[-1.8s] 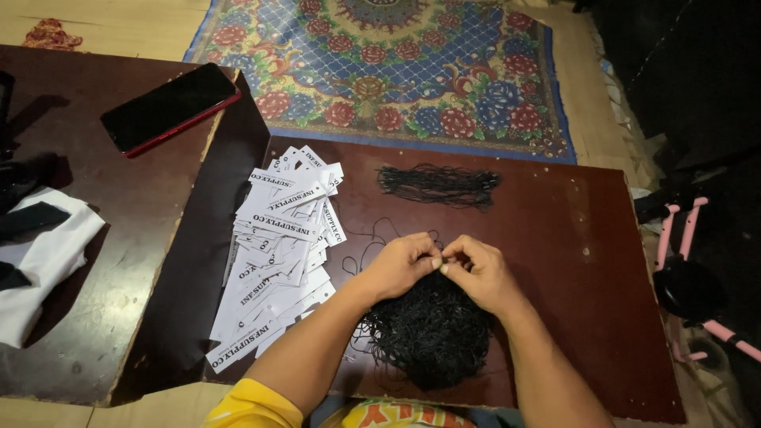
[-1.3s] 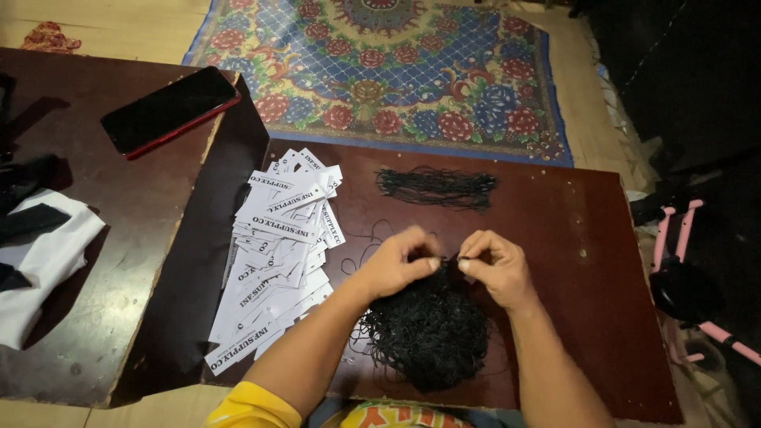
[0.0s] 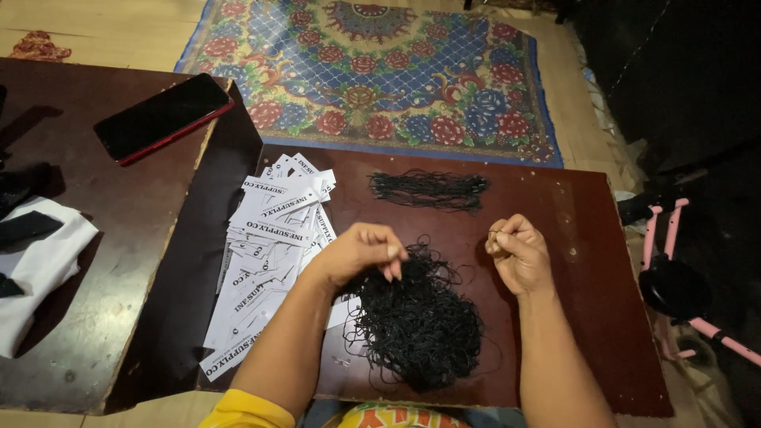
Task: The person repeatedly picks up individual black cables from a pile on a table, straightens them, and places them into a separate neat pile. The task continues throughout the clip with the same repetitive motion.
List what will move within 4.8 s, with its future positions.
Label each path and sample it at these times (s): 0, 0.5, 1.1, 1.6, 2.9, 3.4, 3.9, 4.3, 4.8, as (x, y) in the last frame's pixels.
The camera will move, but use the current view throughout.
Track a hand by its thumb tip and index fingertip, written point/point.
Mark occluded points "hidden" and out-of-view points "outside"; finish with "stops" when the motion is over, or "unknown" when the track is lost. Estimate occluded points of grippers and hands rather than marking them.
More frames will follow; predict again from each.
thin black cable: (447, 247) (424, 223) (429, 224) (425, 222) (429, 207) (427, 206) (427, 206) hidden hidden
thin black cable: hidden hidden hidden hidden hidden hidden (435, 271) (442, 263) (448, 227)
left hand: (401, 251)/(404, 256) (373, 208)/(380, 203) (380, 215)/(383, 214) (375, 215)/(366, 213) (394, 226)/(378, 200) (392, 223)/(378, 195) (393, 218)/(392, 200) (445, 276)/(449, 241) (404, 237)/(411, 239)
right hand: (497, 239)/(507, 234) (479, 237)/(483, 229) (481, 234)/(483, 227) (473, 229)/(477, 223) (467, 236)/(477, 218) (470, 236)/(468, 224) (439, 275)/(447, 273) (443, 267)/(446, 258) (496, 229)/(499, 219)

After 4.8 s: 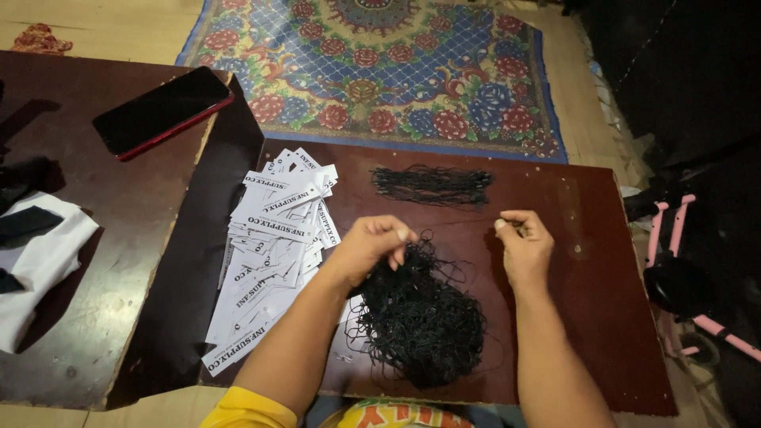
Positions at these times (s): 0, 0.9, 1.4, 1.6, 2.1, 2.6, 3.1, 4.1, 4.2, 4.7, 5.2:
thin black cable: (452, 224) (427, 219) (429, 217) (431, 211) (432, 206) (432, 205) (432, 205) hidden hidden hidden hidden
thin black cable: hidden hidden hidden hidden hidden hidden (431, 266) (460, 244) (458, 242) (430, 220) (432, 220)
left hand: (407, 233)/(413, 236) (364, 215)/(366, 213) (371, 217)/(379, 209) (383, 220)/(383, 203) (399, 220)/(383, 196) (401, 221)/(382, 190) (399, 218)/(396, 198) (436, 259)/(439, 258) (433, 257)/(434, 257) (385, 218)/(374, 216) (384, 216)/(376, 216)
right hand: (500, 225)/(503, 215) (488, 233)/(483, 223) (485, 233)/(482, 224) (480, 233)/(483, 219) (475, 233)/(484, 215) (477, 234)/(474, 223) (435, 275)/(439, 271) (492, 226)/(495, 217) (502, 222)/(506, 215) (481, 231)/(477, 223) (482, 230)/(480, 224)

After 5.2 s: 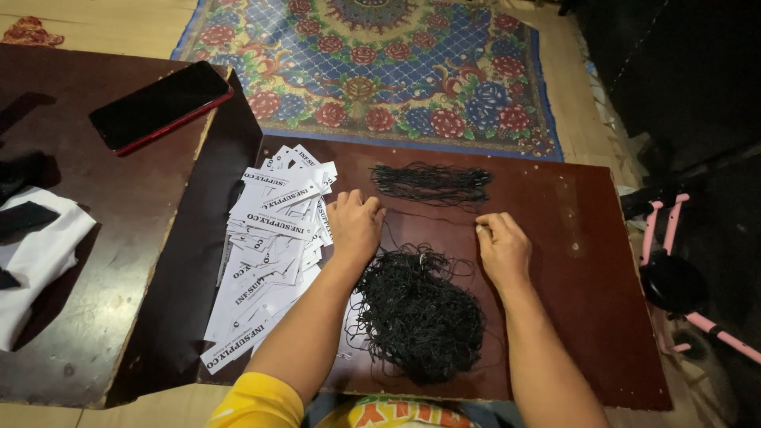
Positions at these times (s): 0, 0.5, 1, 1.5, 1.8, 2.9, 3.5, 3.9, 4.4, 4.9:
thin black cable: hidden hidden hidden hidden hidden hidden (433, 260) (437, 264) (446, 262) (440, 220)
left hand: (382, 213)/(374, 213) (362, 213)/(364, 210) (373, 225)/(377, 212) (379, 219)/(379, 202) (383, 223)/(379, 200) (399, 221)/(403, 209) (429, 261)/(428, 254) (427, 276)/(425, 267) (446, 282)/(450, 231) (389, 212)/(396, 215)
right hand: (481, 228)/(479, 222) (492, 227)/(486, 220) (488, 232)/(477, 226) (484, 232)/(479, 221) (484, 232)/(481, 218) (448, 278)/(443, 270) (443, 275)/(446, 274) (445, 271)/(442, 258) (448, 263)/(453, 254) (495, 222)/(498, 217)

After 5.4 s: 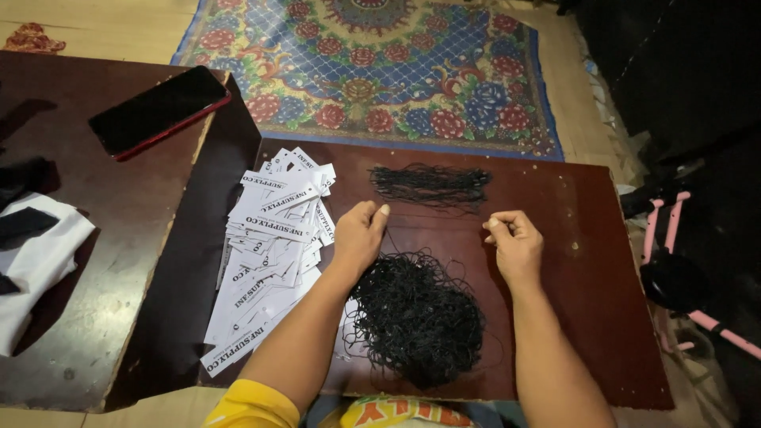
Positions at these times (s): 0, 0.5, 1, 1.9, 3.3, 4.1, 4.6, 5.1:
thin black cable: (435, 218) (435, 220) (432, 219) (430, 210) (435, 207) (437, 210) (436, 209) (432, 201)
left hand: (384, 209)/(378, 223) (387, 213)/(379, 215) (368, 207)/(370, 197) (381, 227)/(378, 204) (400, 227)/(390, 198) (408, 227)/(389, 198) (404, 230)/(385, 196) (424, 244)/(416, 213)
right hand: (493, 223)/(492, 219) (487, 227)/(487, 221) (497, 225)/(496, 218) (492, 239)/(481, 226) (467, 230)/(481, 205) (490, 230)/(489, 220) (488, 232)/(486, 223) (451, 239)/(456, 216)

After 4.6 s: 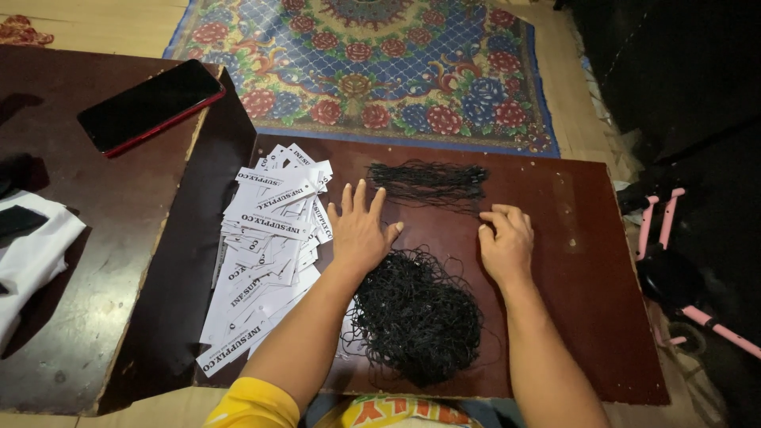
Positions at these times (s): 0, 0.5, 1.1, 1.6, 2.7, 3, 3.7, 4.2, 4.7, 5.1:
left hand: (400, 226)/(381, 193) (421, 241)/(412, 210) (419, 233)/(406, 199) (399, 215)/(398, 199) (400, 263)/(405, 258) (408, 260)/(407, 250) (426, 269)/(425, 253) (424, 262)/(423, 256) stops
right hand: (484, 228)/(482, 219) (447, 236)/(452, 212) (444, 232)/(445, 212) (456, 232)/(452, 220) (428, 289)/(427, 285) (429, 278)/(429, 275) (431, 260)/(430, 246) (433, 256)/(429, 245) stops

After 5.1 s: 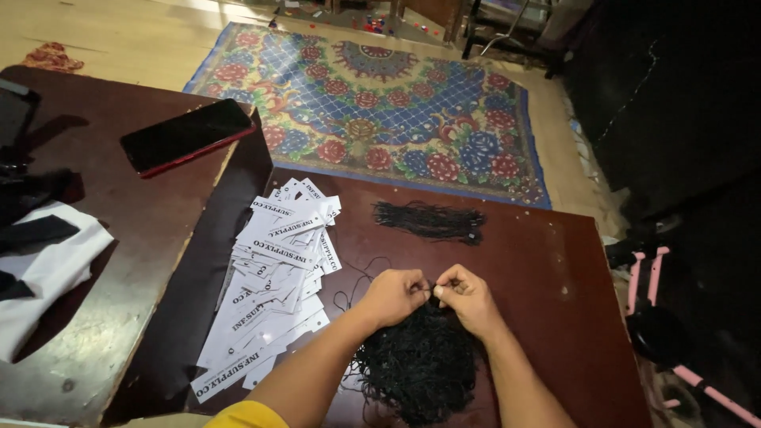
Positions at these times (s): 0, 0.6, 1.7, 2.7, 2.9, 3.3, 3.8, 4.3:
thin black cable: (432, 289) (426, 283) (427, 288) (444, 291) (454, 290) (452, 275) (442, 286) (462, 285)
left hand: (427, 295)/(424, 289) (419, 286)/(412, 282) (419, 290)/(414, 288) (450, 293)/(443, 272) (463, 305)/(463, 265) (437, 279)/(440, 282) (445, 309)/(441, 260) (469, 290)/(459, 308)
right hand: (437, 291)/(438, 282) (435, 286)/(436, 276) (436, 290)/(436, 280) (453, 289)/(453, 287) (452, 284)/(457, 283) (470, 272)/(472, 271) (449, 286)/(448, 277) (467, 271)/(462, 270)

